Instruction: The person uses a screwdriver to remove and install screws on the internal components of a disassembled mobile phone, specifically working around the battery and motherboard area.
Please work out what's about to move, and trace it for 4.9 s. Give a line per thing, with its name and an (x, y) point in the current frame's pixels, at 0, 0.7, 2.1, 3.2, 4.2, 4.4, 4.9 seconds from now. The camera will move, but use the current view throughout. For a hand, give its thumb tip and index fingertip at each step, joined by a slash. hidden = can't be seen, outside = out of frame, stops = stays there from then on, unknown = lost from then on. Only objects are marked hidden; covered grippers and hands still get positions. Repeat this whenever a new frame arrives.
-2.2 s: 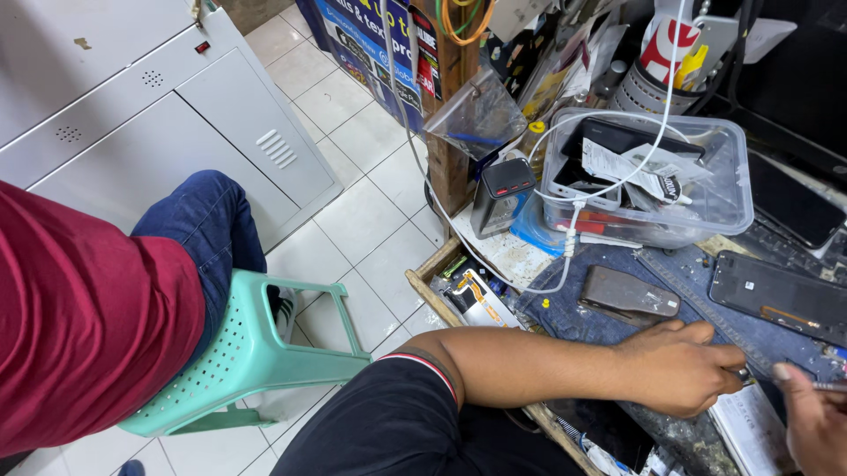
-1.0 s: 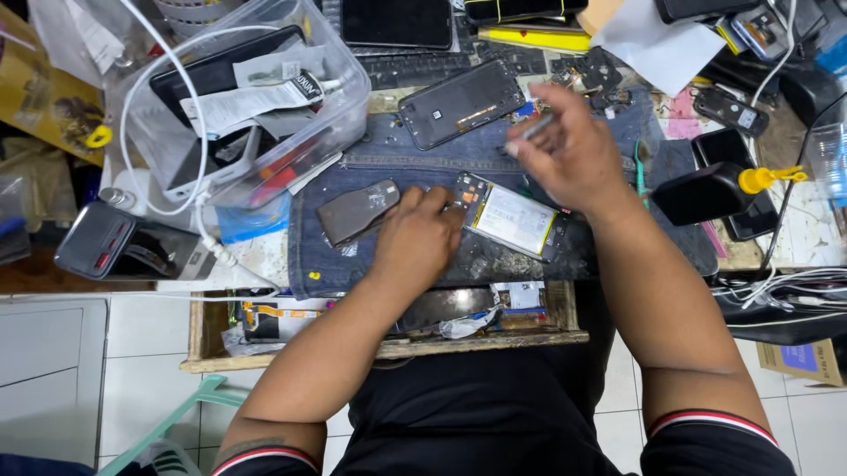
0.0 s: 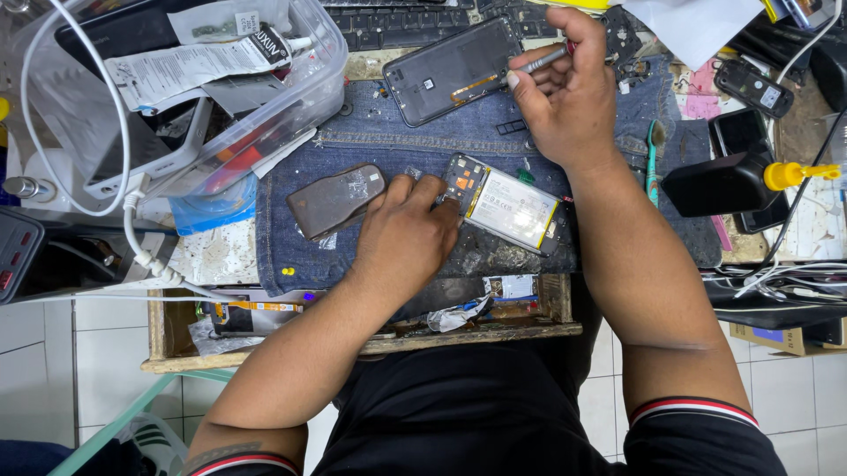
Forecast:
silver precision screwdriver with red cap: (540, 63) (548, 160) (523, 191) hidden hidden (488, 205) (480, 215)
left hand: (455, 228)/(452, 214) (449, 221)/(450, 205) (446, 217)/(455, 213) (443, 214)/(453, 211) (447, 200)/(444, 186) (450, 196)/(444, 184) (457, 201)/(443, 188)
right hand: (516, 72)/(556, 24) (523, 173)/(573, 128) (506, 203)/(539, 163) (483, 202)/(470, 180) (470, 209)/(464, 176) (472, 211)/(459, 182) (490, 224)/(495, 213)

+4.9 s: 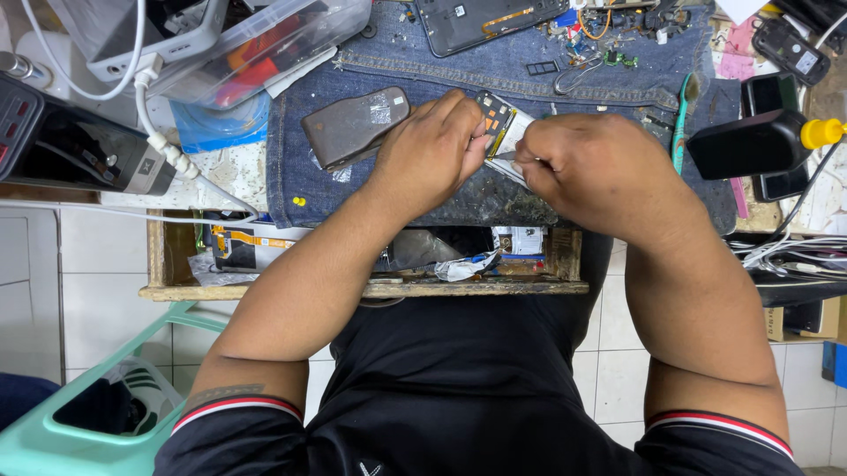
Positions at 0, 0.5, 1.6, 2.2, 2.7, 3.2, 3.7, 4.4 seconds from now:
silver precision screwdriver with red cap: (511, 156) (531, 147) (542, 151) (511, 150) (504, 149) hidden hidden hidden
left hand: (485, 142)/(471, 126) (487, 141)/(477, 125) (475, 144)/(476, 130) (449, 152)/(471, 132) (451, 152)/(470, 132) (452, 159)/(470, 128) (458, 167)/(456, 150) (466, 190)/(451, 175)
right hand: (521, 166)/(528, 155) (536, 149)/(562, 148) (528, 151)/(545, 148) (514, 156)/(527, 150) (507, 154)/(521, 148) (484, 124)/(485, 106) (449, 146)/(449, 117) (469, 95)/(460, 104)

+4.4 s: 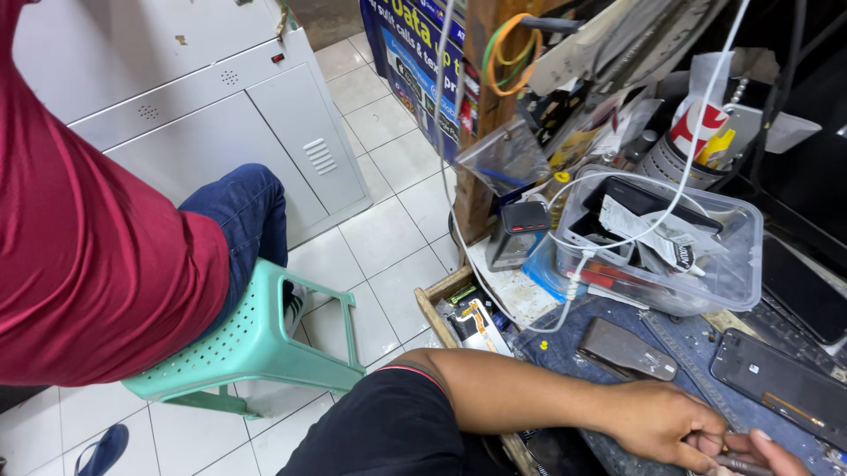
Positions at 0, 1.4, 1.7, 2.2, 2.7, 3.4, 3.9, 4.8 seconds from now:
left hand: (706, 475)/(700, 451) (696, 471)/(714, 448) (688, 455)/(695, 446) (700, 462)/(730, 449) (735, 470)/(753, 451) (750, 475)/(763, 453) (754, 463)/(764, 448) (742, 428)/(770, 437)
right hand: (747, 415)/(724, 411) (711, 421)/(702, 416) (702, 405)/(714, 396) (716, 467)/(768, 444) outside outside outside (813, 464)/outside

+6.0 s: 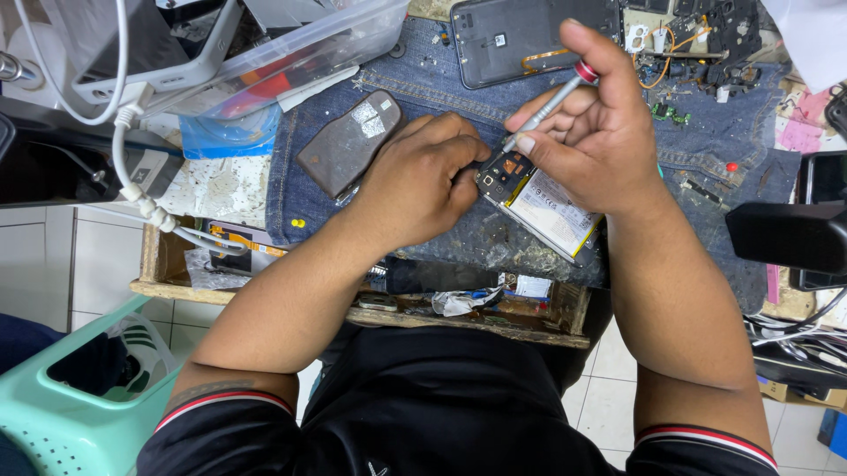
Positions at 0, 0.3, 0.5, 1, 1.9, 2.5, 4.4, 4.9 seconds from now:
silver precision screwdriver with red cap: (544, 112) (550, 107) (556, 103) (547, 113) (529, 142) (523, 141) hidden hidden
left hand: (470, 178)/(484, 156) (489, 184)/(482, 163) (487, 177)/(478, 160) (486, 178)/(468, 165) (473, 182)/(473, 163) (457, 174)/(476, 162) unknown
right hand: (527, 137)/(577, 37) (534, 125)/(594, 20) (533, 123)/(600, 20) (529, 135)/(594, 28) (507, 158)/(559, 90) (499, 161)/(527, 95) unknown

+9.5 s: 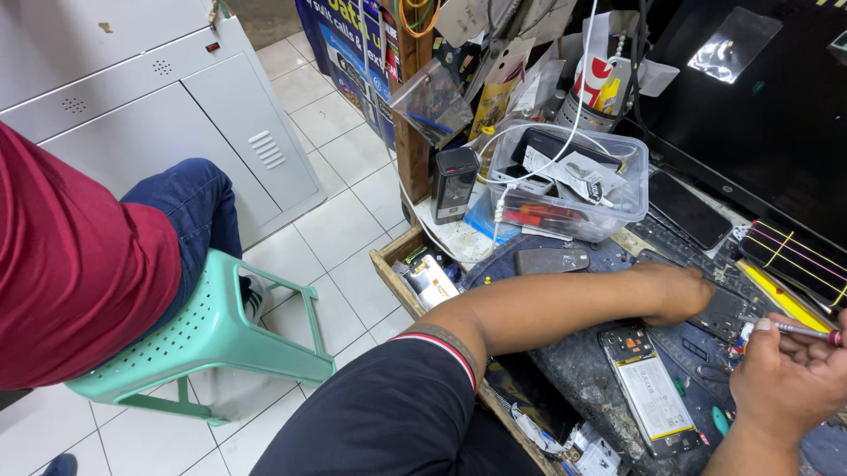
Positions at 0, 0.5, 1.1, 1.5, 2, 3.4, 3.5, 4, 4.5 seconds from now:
silver precision screwdriver with red cap: (798, 328) (786, 345) (841, 371) (834, 365) (812, 367) (690, 327) (695, 327) (684, 326) (658, 352)
left hand: (673, 310)/(694, 299) (675, 310)/(684, 306) (726, 298)/(725, 313) (728, 300)/(724, 313) (709, 332)/(698, 328) (670, 353)/(675, 329) (671, 353)/(675, 332) (655, 350)/(664, 327) (634, 362)/(643, 349)
right hand: (766, 338)/(802, 330) (762, 339)/outside (799, 365)/outside (794, 361)/outside (769, 364)/outside (674, 334)/(698, 299) (682, 333)/(703, 297) (661, 334)/(698, 305) (638, 354)/(661, 330)

